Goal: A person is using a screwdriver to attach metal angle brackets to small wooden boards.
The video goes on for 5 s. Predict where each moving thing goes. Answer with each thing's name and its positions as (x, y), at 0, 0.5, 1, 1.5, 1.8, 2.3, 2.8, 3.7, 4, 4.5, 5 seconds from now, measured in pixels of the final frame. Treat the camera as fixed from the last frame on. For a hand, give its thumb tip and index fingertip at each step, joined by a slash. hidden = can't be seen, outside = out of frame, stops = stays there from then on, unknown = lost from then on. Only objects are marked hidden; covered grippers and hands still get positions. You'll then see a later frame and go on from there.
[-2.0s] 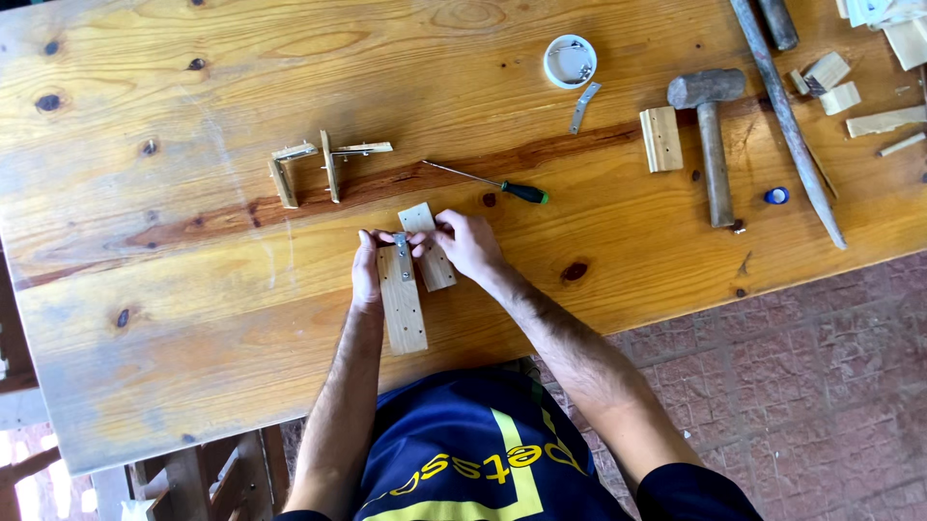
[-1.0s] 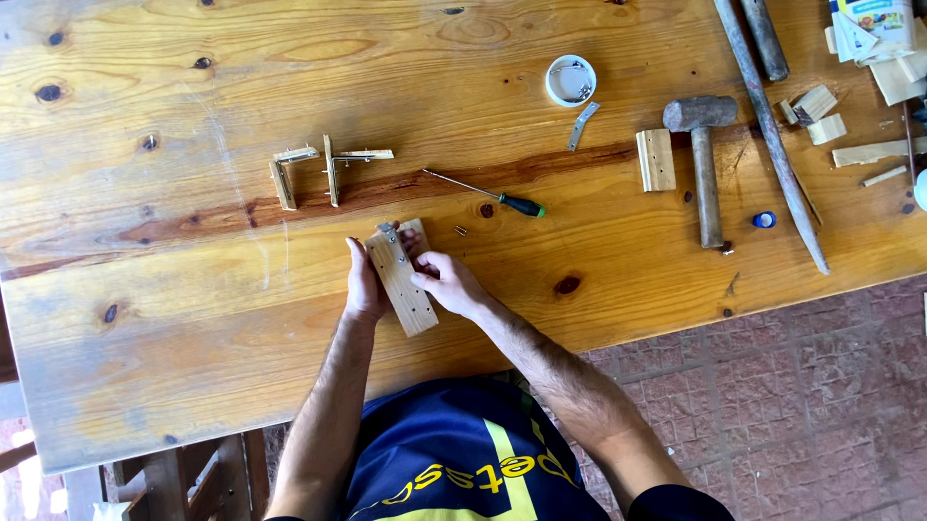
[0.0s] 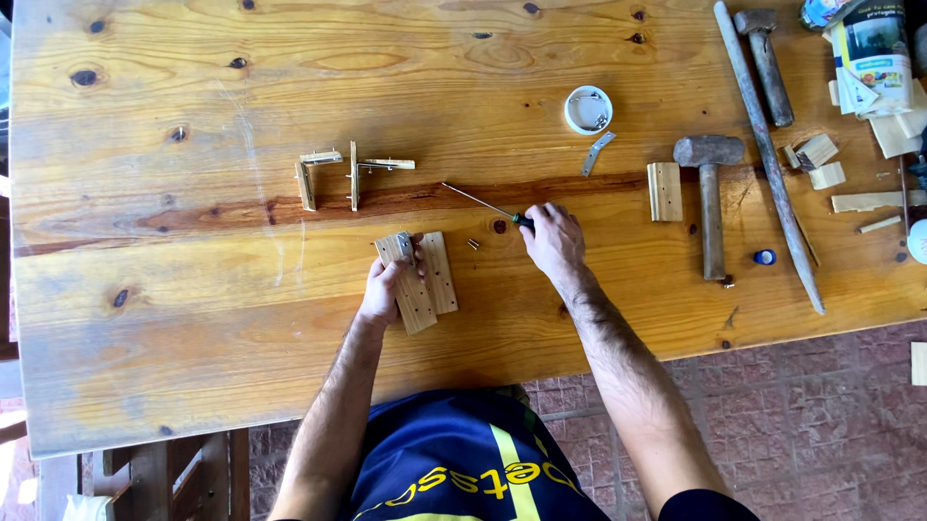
wooden board with drilled holes: (439, 272) (439, 272) (439, 272) (439, 272) (458, 273) (451, 277) stops
screwdriver with black and green handle: (511, 217) (517, 226) (510, 253) (509, 239) stops
left hand: (410, 252)/(418, 246) (403, 247)/(417, 242) (400, 248)/(407, 252) (392, 246)/(399, 251) (395, 243)/(401, 249) (392, 239)/(401, 247) (405, 243)/(407, 248) (406, 237)/(409, 248) stops
right hand: (522, 229)/(528, 216) (520, 237)/(521, 231) (490, 251)/(497, 249) (484, 249)/(488, 244) (484, 247)/(492, 243) (492, 245)/(498, 237) (490, 248)/(493, 238) (488, 243)/(505, 240) (492, 238)/(517, 255) (491, 252)/(503, 234) (491, 247)/(507, 243)

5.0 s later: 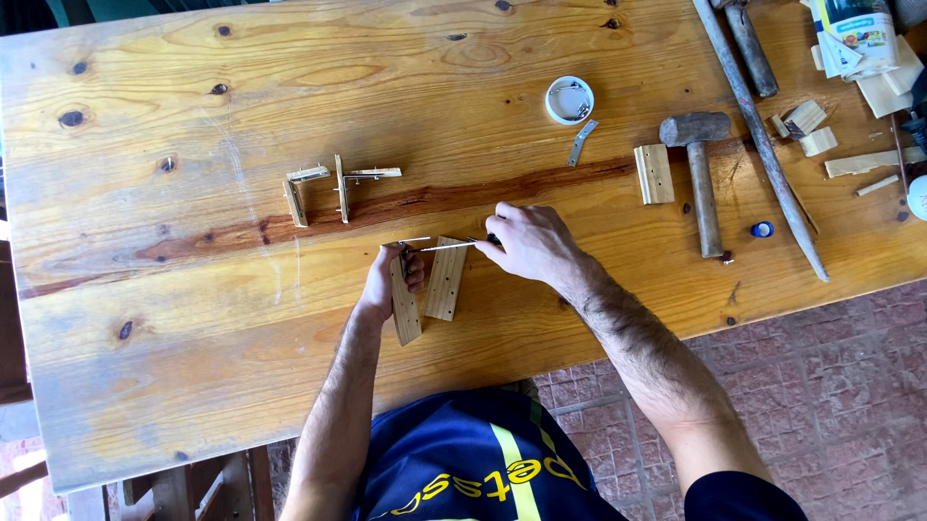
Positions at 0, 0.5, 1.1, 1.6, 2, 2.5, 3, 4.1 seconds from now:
right hand: (481, 246)/(496, 240) (481, 245)/(493, 237) (482, 244)/(498, 241) (484, 250)/(495, 238) (488, 248)/(485, 229) (488, 247)/(488, 231) (487, 252)/(508, 257) (489, 258)/(498, 247)

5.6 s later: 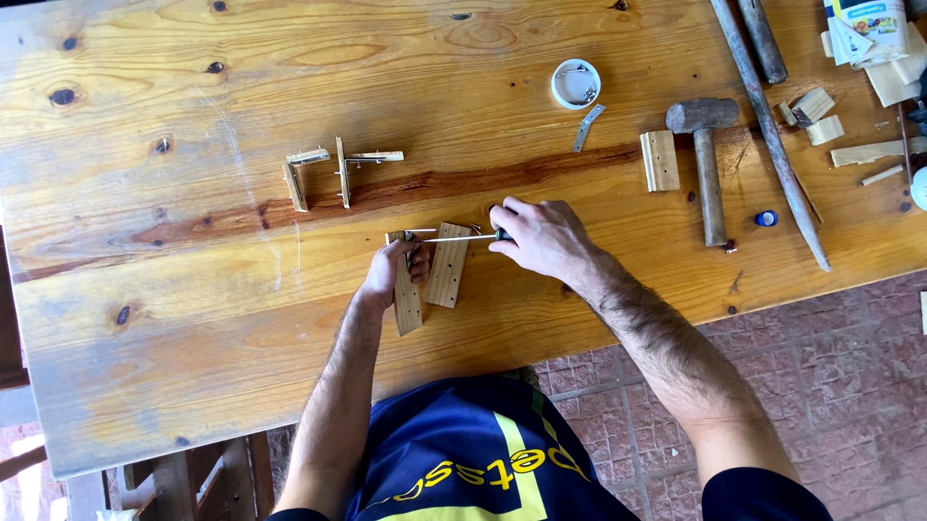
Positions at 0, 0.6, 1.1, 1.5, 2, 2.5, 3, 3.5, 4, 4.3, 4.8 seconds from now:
screwdriver with black and green handle: (494, 236) (495, 238) (494, 235) (493, 233) (492, 233) (507, 220) (497, 211) stops
right hand: (493, 243)/(499, 229) (491, 248)/(495, 227) (494, 245)/(499, 229) (494, 239)/(497, 224) (491, 244)/(491, 228) (511, 225)/(511, 213) (497, 217)/(501, 207) (436, 239)/(436, 241) (412, 236)/(413, 234) (449, 232)/(449, 231) (485, 240)/(483, 232)

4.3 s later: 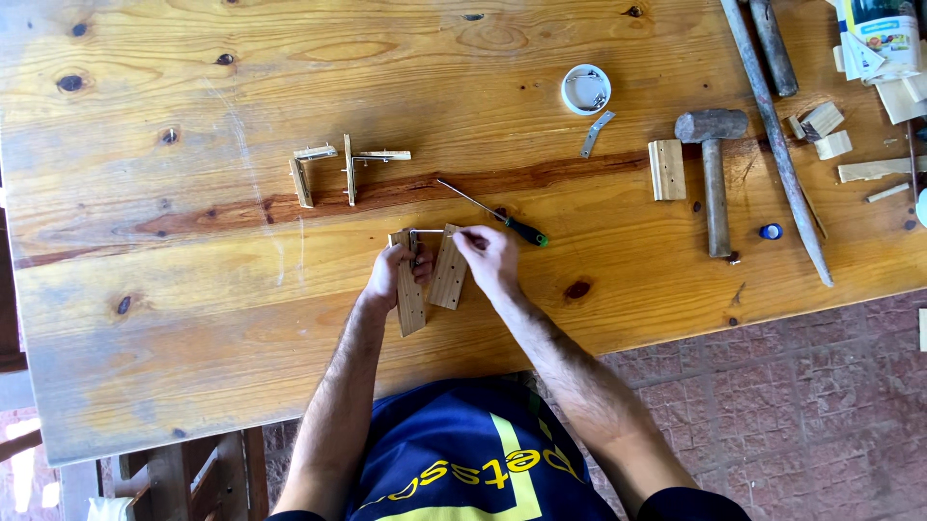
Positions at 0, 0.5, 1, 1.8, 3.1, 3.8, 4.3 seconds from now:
left hand: (415, 256)/(418, 248) (416, 256)/(421, 240) (417, 256)/(421, 241) (413, 257)/(416, 252) (428, 258)/(429, 236) (420, 256)/(421, 234) (435, 253)/(434, 243)
right hand: (455, 235)/(456, 233) (491, 244)/(489, 236) (492, 244)/(491, 237) (423, 265)/(424, 263) (418, 267)/(432, 271) (440, 250)/(446, 257) (519, 238)/(530, 225)

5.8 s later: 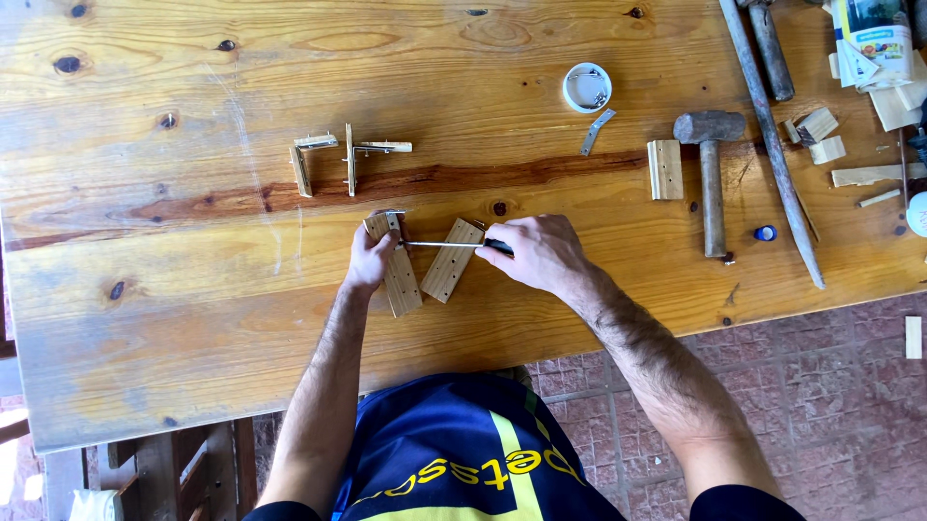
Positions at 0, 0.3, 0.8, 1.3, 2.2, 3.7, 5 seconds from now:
screwdriver with black and green handle: (482, 246) (478, 245) (467, 246) (457, 265) (477, 257) stops
left hand: (409, 232)/(412, 215) (414, 232)/(414, 225) (419, 236)/(421, 233) (419, 237)/(420, 234) stops
right hand: (483, 248)/(490, 242) (479, 250)/(486, 243) (473, 253)/(479, 250) (468, 262)/(464, 257) (481, 266)/(483, 255) (469, 266)/(487, 261) (478, 265)/(496, 253)

